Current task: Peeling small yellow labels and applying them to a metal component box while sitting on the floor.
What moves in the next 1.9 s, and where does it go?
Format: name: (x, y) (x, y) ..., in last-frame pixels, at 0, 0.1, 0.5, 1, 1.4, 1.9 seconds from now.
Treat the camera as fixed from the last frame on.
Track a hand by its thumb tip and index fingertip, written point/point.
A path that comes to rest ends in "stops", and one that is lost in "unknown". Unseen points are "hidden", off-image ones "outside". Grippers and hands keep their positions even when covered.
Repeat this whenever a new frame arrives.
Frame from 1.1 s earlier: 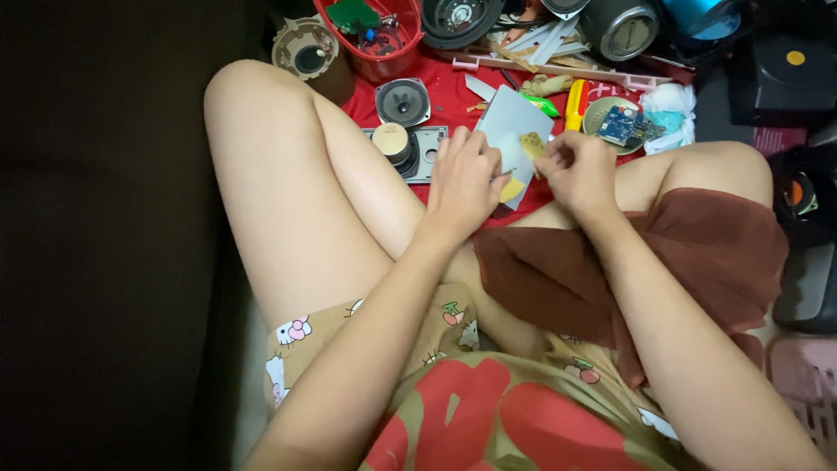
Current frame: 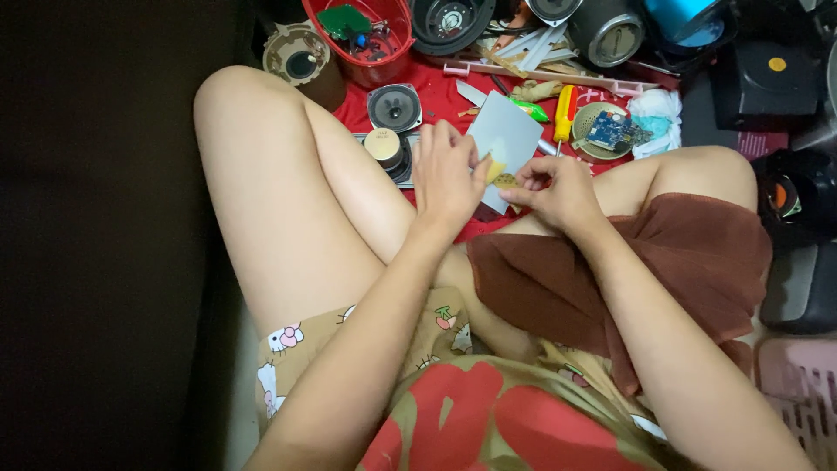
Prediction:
plain yellow label: (493, 170) (498, 176) (486, 168) (483, 189) stops
left hand: (487, 163)/(467, 168) (493, 172)/(474, 175) (480, 163)/(462, 171) (473, 188)/(458, 191) stops

